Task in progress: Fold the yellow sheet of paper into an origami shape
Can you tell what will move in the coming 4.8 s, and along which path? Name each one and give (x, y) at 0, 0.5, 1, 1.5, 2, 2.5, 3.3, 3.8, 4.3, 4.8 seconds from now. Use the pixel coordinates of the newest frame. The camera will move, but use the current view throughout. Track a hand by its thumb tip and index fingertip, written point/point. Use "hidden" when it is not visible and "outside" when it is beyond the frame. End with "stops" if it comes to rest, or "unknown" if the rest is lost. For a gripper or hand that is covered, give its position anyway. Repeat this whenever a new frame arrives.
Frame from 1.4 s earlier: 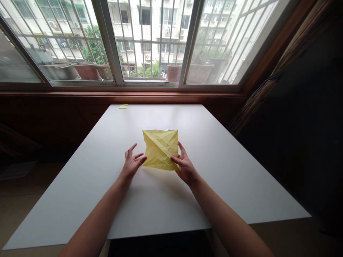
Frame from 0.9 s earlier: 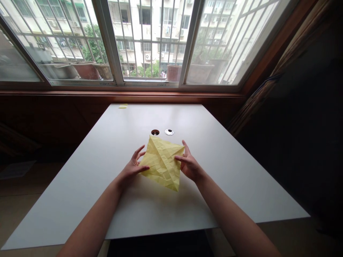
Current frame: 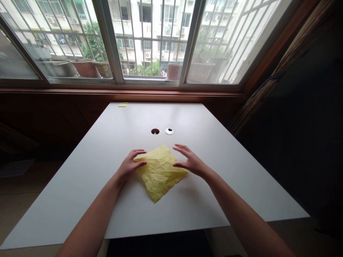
yellow square sheet of paper: (160, 171) (156, 171) (157, 171) (157, 170) (156, 169) (156, 169) (157, 170) (155, 168) (154, 166) (159, 155)
left hand: (145, 161)/(145, 153) (149, 169)/(152, 159) (154, 170)/(157, 163) (154, 165)/(155, 167) (151, 162)/(152, 164) (150, 163)/(151, 165) (150, 162)/(151, 166) (151, 160)/(151, 162) (153, 158)/(155, 158) (156, 157)/(159, 155)
right hand: (175, 166)/(173, 149) (162, 177)/(160, 159) (161, 175)/(159, 161) (163, 172)/(161, 162) (166, 169)/(163, 159) (163, 169)/(161, 163) (164, 165)/(164, 166) (161, 162)/(160, 163) (161, 159)/(159, 159) (164, 158)/(161, 156)

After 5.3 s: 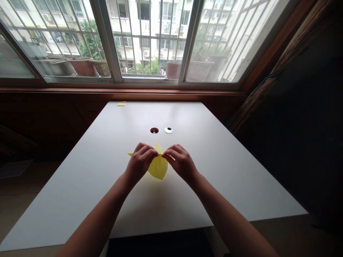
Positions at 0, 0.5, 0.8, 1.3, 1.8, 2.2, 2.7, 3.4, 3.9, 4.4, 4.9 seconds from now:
yellow square sheet of paper: (159, 161) (159, 163) (159, 163) (159, 161) (161, 154) (160, 151) (159, 157) (157, 153) (157, 153) (158, 153) (160, 155)
left hand: (156, 155)/(159, 155) (157, 157)/(159, 156) (158, 157)/(159, 156) (164, 165)/(159, 157) (158, 159)/(160, 158) (157, 157)/(158, 156) (156, 160)/(161, 158) (146, 158)/(139, 141) (144, 158)/(144, 149) (148, 158)/(150, 152) (154, 156)/(156, 154)
right hand: (165, 156)/(163, 156) (165, 157)/(162, 158) (165, 156)/(163, 157) (166, 154)/(165, 156) (165, 156)/(164, 158) (166, 155)/(164, 151) (165, 156)/(163, 158) (167, 154)/(164, 155) (168, 154)/(165, 154) (166, 155)/(163, 155) (161, 157)/(158, 151)

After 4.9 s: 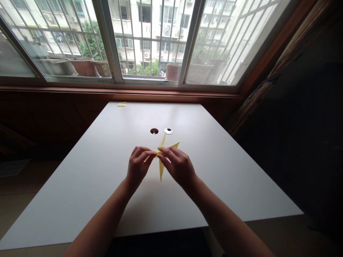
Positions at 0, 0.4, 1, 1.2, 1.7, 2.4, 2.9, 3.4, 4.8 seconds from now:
yellow square sheet of paper: (161, 155) (159, 158) (159, 159) (158, 160) (162, 166) (161, 164) (159, 154) (163, 162) (158, 162)
left hand: (154, 156)/(156, 154) (154, 157)/(156, 156) (157, 160)/(159, 158) (157, 159)/(159, 158) (159, 161)/(163, 152) (156, 158)/(158, 158) (147, 152)/(150, 149) (150, 160)/(152, 158) (144, 158)/(131, 143)
right hand: (162, 156)/(159, 151) (165, 155)/(162, 153) (163, 159)/(160, 158) (162, 163)/(160, 158) (165, 157)/(163, 158) (167, 155)/(165, 155) (174, 151)/(182, 141) (172, 155)/(182, 144) (175, 159)/(178, 146)

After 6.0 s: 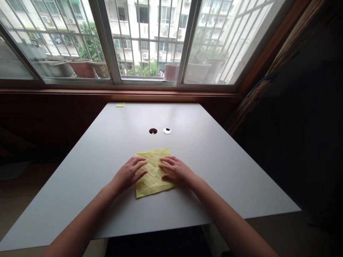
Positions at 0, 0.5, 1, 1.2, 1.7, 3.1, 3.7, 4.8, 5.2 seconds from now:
yellow square sheet of paper: (154, 172) (155, 171) (156, 171) (156, 172) (156, 172) (154, 170) (154, 170) (153, 181) (154, 173)
left hand: (145, 172)/(149, 164) (149, 174)/(152, 163) (149, 175)/(152, 164) (150, 174)/(152, 164) (151, 170)/(153, 165) (148, 165)/(147, 168) (147, 166)/(147, 169) (148, 169)/(151, 169) (150, 175)/(152, 165)
right hand: (163, 177)/(158, 165) (164, 174)/(160, 161) (166, 174)/(162, 164) (164, 175)/(161, 163) (162, 172)/(159, 163) (162, 166)/(162, 166) (162, 165)/(162, 168) (159, 176)/(154, 167) (161, 174)/(159, 161)

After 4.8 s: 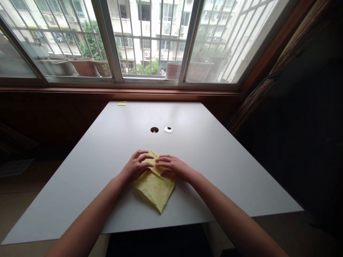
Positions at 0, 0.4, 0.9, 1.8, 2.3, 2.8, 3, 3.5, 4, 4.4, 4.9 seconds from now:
yellow square sheet of paper: (155, 178) (156, 170) (156, 171) (157, 171) (156, 172) (157, 172) (157, 172) (157, 172) (157, 171) (158, 171) (155, 169)
left hand: (150, 167)/(153, 166) (152, 172)/(154, 163) (155, 174)/(155, 161) (153, 169)/(155, 164) (154, 172)/(155, 165) (153, 169)/(154, 164) (154, 171)/(155, 164) (152, 169)/(154, 165) (152, 168)/(151, 170) (152, 168)/(150, 170) (148, 163)/(148, 166)
right hand: (161, 173)/(156, 165) (162, 172)/(161, 159) (162, 172)/(160, 161) (160, 168)/(158, 164) (160, 174)/(156, 164) (161, 171)/(158, 165) (160, 171)/(157, 163) (161, 170)/(158, 165) (164, 168)/(163, 167) (165, 167)/(165, 168) (164, 163)/(163, 165)

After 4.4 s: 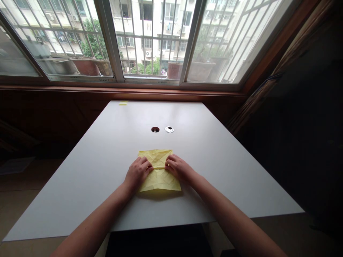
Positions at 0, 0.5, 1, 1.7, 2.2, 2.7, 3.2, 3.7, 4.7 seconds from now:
yellow square sheet of paper: (159, 171) (156, 169) (155, 166) (154, 166) (155, 168) (159, 177) (159, 167) (158, 161) (157, 163)
left hand: (153, 168)/(151, 170) (149, 163)/(149, 166) (149, 161)/(148, 163) (147, 160)/(146, 162) (148, 162)/(148, 163) (151, 168)/(150, 170) (145, 159)/(142, 150) (150, 164)/(148, 153) (149, 164)/(151, 159)
right hand: (165, 167)/(166, 168) (165, 163)/(164, 165) (165, 161)/(164, 163) (164, 161)/(163, 162) (162, 163)/(163, 155) (165, 166)/(161, 150) (168, 159)/(165, 151) (164, 160)/(164, 145) (163, 162)/(162, 149)

